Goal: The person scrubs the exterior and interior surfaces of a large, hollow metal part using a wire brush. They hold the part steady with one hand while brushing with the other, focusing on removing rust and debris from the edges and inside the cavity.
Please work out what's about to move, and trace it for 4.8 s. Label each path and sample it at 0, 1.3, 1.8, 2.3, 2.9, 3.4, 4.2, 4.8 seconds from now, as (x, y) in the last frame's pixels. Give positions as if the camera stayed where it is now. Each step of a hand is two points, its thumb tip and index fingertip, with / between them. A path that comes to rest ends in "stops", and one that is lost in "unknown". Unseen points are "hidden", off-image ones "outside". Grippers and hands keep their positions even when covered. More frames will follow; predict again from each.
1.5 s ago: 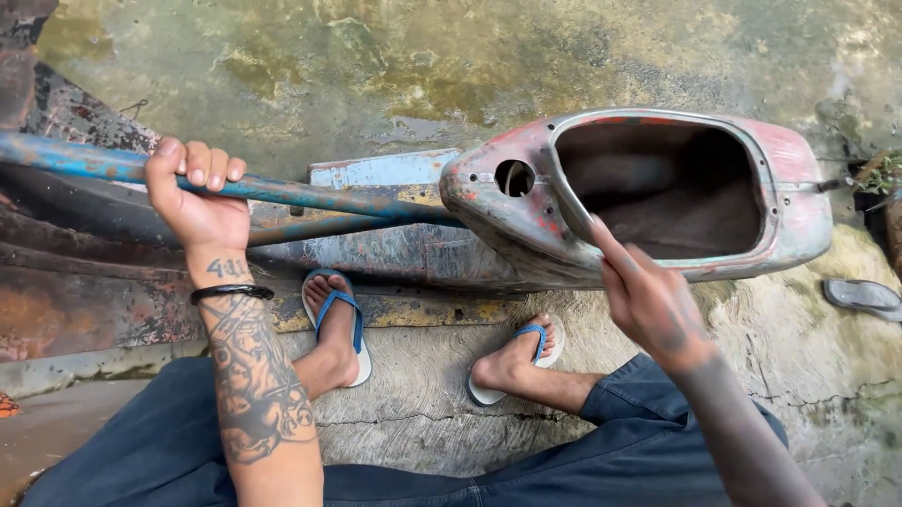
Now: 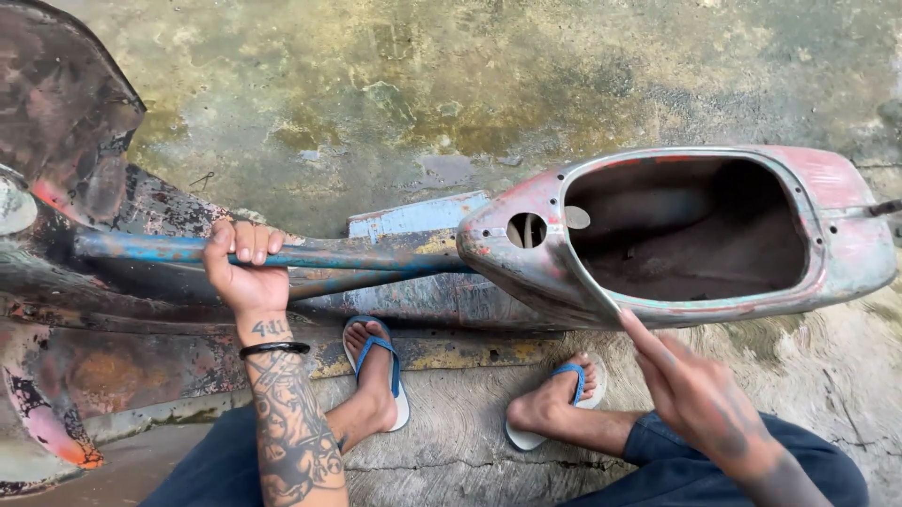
wire brush with red handle: (603, 300) (576, 249) (590, 290) (580, 271) (605, 306) (606, 302) (604, 275) (605, 283)
right hand: (642, 360)/(614, 312) (621, 306)/(596, 260) (626, 351)/(610, 302) (620, 339)/(599, 286) (641, 372)/(622, 323) (637, 368)/(622, 315) (634, 339)/(622, 291) (627, 345)/(616, 296)

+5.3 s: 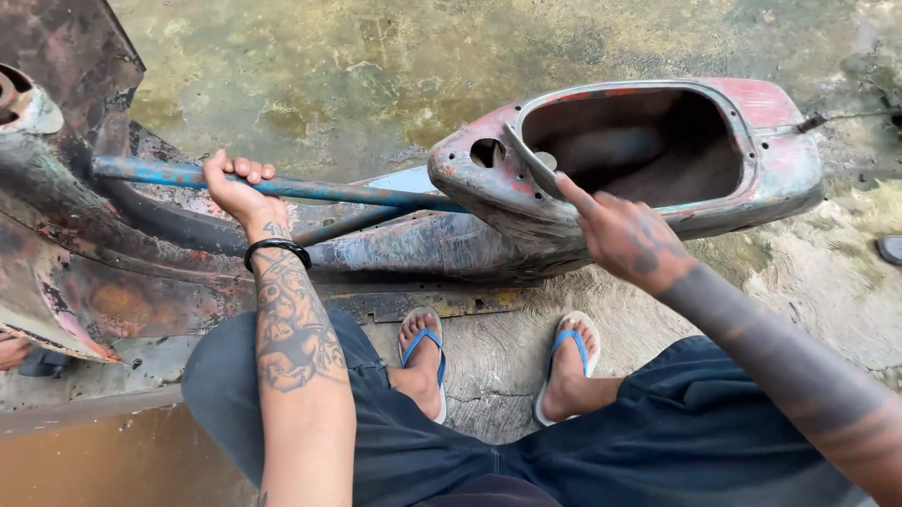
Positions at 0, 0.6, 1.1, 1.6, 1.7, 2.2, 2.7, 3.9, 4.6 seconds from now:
wire brush with red handle: (545, 172) (538, 173) (518, 180) (525, 189) (534, 165) (525, 193) (531, 194) (524, 195) (538, 136)
left hand: (220, 152)/(227, 173) (221, 152)/(226, 169) (224, 160)/(232, 158) (209, 148)/(146, 157) (258, 155)/(252, 130) (365, 217)/(353, 208) (359, 208)/(353, 207) stops
right hand: (587, 221)/(557, 173) (584, 189)/(559, 159) (533, 158)/(547, 152) (539, 165)/(559, 148) (554, 142)/(570, 134) (539, 171)/(557, 153) (551, 172)/(566, 150) (539, 176)/(551, 153) (553, 151)/(569, 163)

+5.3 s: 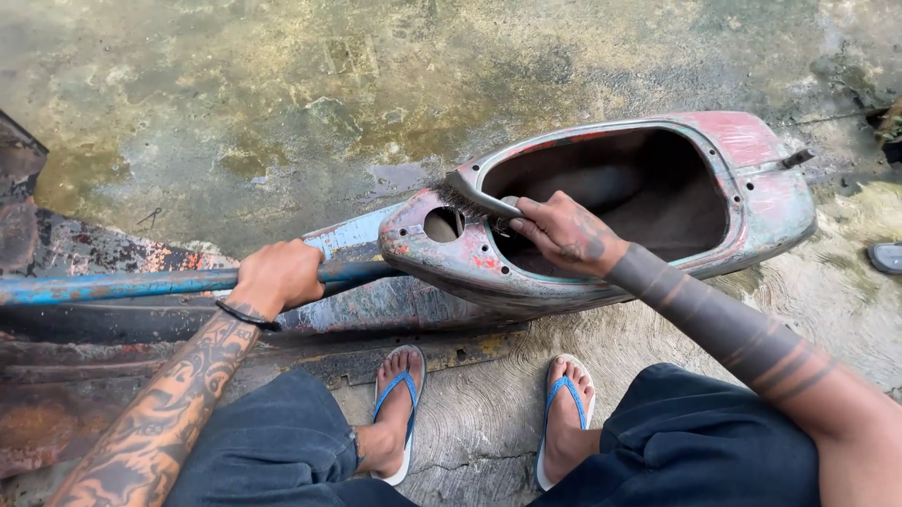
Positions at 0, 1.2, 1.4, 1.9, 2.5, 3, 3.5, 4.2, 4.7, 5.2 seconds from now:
wire brush with red handle: (496, 206) (599, 129) (512, 180) (516, 175) (561, 140) (480, 195) (470, 181) (472, 192) (463, 181) (466, 173)
right hand: (506, 219)/(531, 229) (601, 176)/(602, 177) (540, 230)/(540, 216) (549, 207)/(547, 202) (584, 171)/(589, 172) (509, 209)/(522, 214) (498, 205)/(514, 205) (503, 209)/(515, 211) (489, 203)/(503, 199) (493, 198)/(506, 199)

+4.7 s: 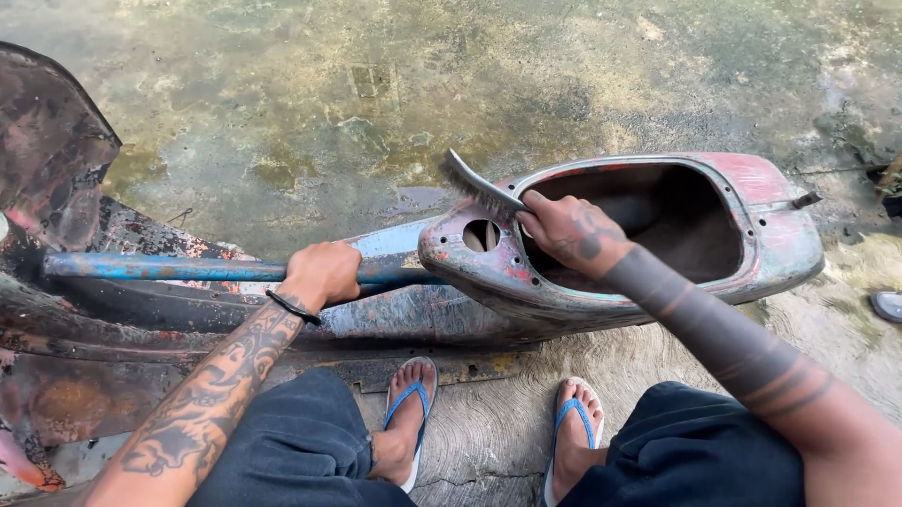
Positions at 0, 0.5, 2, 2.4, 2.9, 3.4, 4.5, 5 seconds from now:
wire brush with red handle: (499, 197) (502, 190) (506, 198) (505, 187) (513, 197) (597, 219) (535, 241) (561, 264)
right hand: (521, 218)/(534, 217) (526, 215)/(537, 216) (534, 219)/(548, 222) (527, 213)/(540, 213) (537, 217)/(551, 222) (622, 238)/(663, 255) (568, 294)/(553, 241) (606, 314)/(583, 265)

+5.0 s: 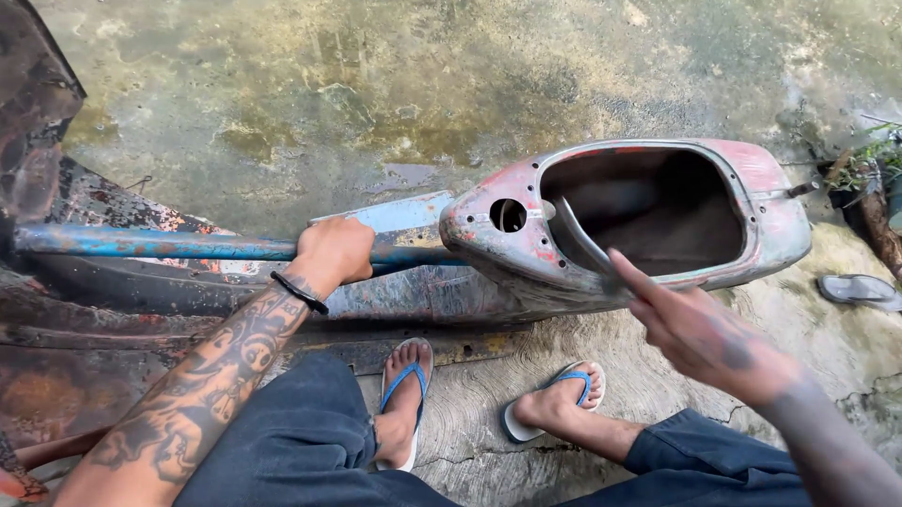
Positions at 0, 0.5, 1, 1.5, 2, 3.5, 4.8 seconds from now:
wire brush with red handle: (595, 251) (522, 160) (536, 183) (570, 245) (553, 214) (509, 144) (533, 175)
right hand: (644, 302)/(616, 252) (546, 216)/(530, 167) (564, 238)/(547, 188) (612, 306)/(591, 253) (594, 266)/(570, 216) (537, 201)/(523, 148) (561, 229)/(547, 174)

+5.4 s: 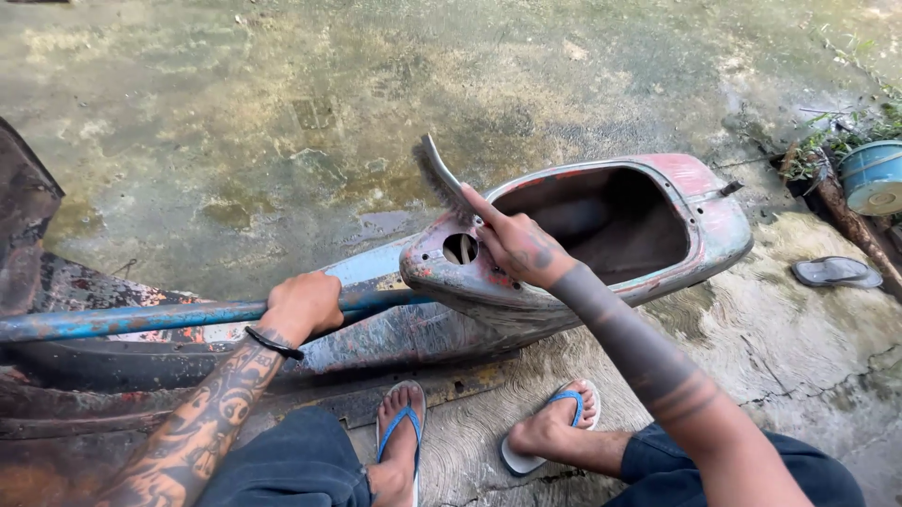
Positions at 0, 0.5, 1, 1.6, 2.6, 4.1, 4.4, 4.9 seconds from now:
wire brush with red handle: (452, 184) (459, 186) (461, 188) (467, 197) (466, 185) (472, 173) (544, 178) (503, 207)
right hand: (482, 233)/(465, 185) (490, 233)/(473, 188) (494, 236)/(475, 192) (501, 247)/(479, 199) (492, 237)/(478, 192) (493, 205)/(487, 165) (582, 200)/(571, 188) (525, 203)/(530, 197)

